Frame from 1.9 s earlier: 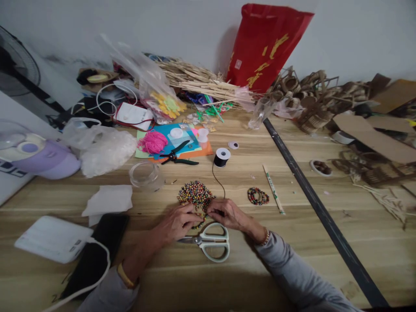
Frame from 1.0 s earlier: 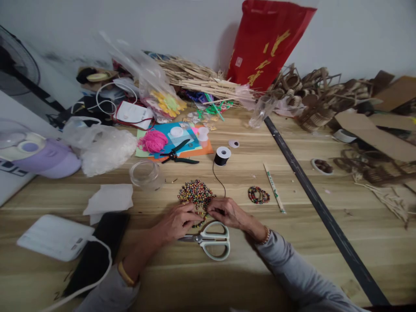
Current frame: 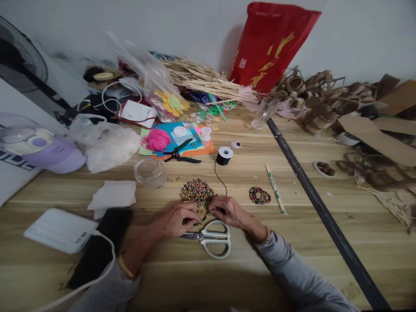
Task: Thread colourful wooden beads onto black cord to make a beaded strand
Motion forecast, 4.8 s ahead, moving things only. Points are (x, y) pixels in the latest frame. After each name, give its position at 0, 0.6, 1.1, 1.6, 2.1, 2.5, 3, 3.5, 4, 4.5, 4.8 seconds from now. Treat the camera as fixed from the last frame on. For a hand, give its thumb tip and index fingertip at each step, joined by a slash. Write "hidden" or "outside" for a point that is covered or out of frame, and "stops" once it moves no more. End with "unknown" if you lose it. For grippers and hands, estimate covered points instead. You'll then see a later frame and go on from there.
left hand: (195, 219)/(202, 225) (191, 219)/(199, 226) (192, 225)/(196, 226) (187, 221)/(193, 227) (187, 222)/(194, 225) (185, 217)/(188, 222) (185, 217)/(186, 219) (185, 217)/(188, 221) (188, 214)/(190, 216) (190, 213)/(191, 215) (193, 214)/(196, 214)

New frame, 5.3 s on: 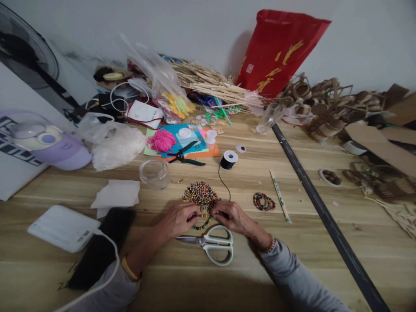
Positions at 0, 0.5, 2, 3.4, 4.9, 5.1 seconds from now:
left hand: (193, 217)/(197, 219) (204, 216)/(208, 216) (203, 217)/(202, 220) (206, 215)/(205, 217) (200, 211)/(201, 214) (200, 211)/(201, 214)
right hand: (213, 215)/(214, 219) (214, 216)/(214, 219) (231, 212)/(230, 215) (205, 219)/(207, 218) (211, 214)/(211, 216) (211, 212)/(211, 215)

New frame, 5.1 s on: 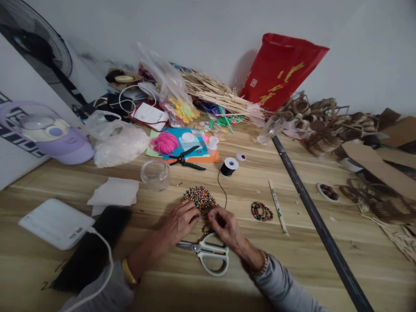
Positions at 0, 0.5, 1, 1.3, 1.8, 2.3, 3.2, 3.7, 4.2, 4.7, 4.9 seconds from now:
left hand: (198, 215)/(198, 219) (199, 216)/(199, 221) (198, 216)/(200, 216) (200, 217)/(201, 216) (201, 218)/(201, 217) (202, 219)/(200, 218) (201, 220)/(202, 219) (203, 220)/(202, 219) (204, 221)/(202, 219) (205, 222)/(200, 221) (205, 218)/(201, 220)

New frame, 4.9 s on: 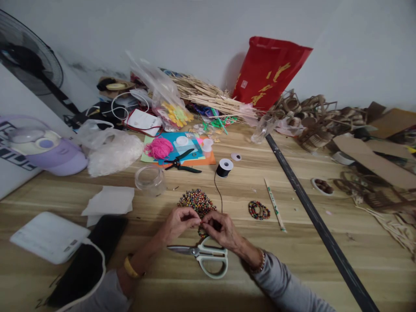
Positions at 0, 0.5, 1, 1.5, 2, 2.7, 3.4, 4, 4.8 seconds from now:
left hand: (202, 221)/(198, 223) (200, 221)/(199, 224) (193, 211)/(192, 213) (195, 215)/(196, 217) (195, 214)/(198, 218) (197, 219)/(198, 219) stops

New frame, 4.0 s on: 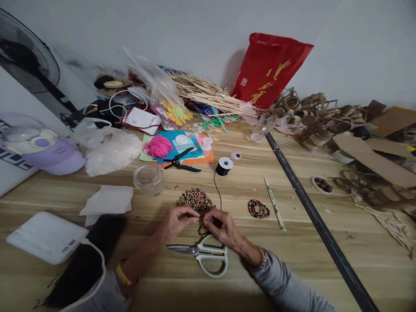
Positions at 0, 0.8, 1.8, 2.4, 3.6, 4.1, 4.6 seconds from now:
left hand: (198, 219)/(199, 219) (197, 219)/(199, 218) (199, 221)/(201, 221) (200, 222)/(198, 224) (193, 211)/(195, 214) (196, 214)/(197, 217) (197, 213)/(198, 216)

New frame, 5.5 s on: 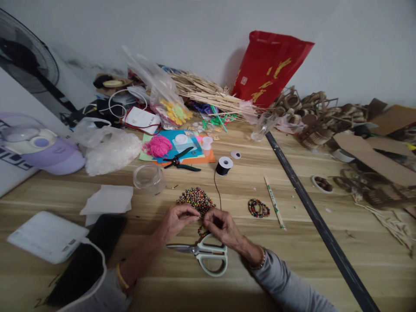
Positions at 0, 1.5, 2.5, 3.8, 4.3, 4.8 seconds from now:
left hand: (198, 218)/(199, 217) (199, 223)/(198, 223) (201, 222)/(198, 224) (200, 219)/(197, 223) (199, 219)/(198, 223) (207, 228)/(204, 232)

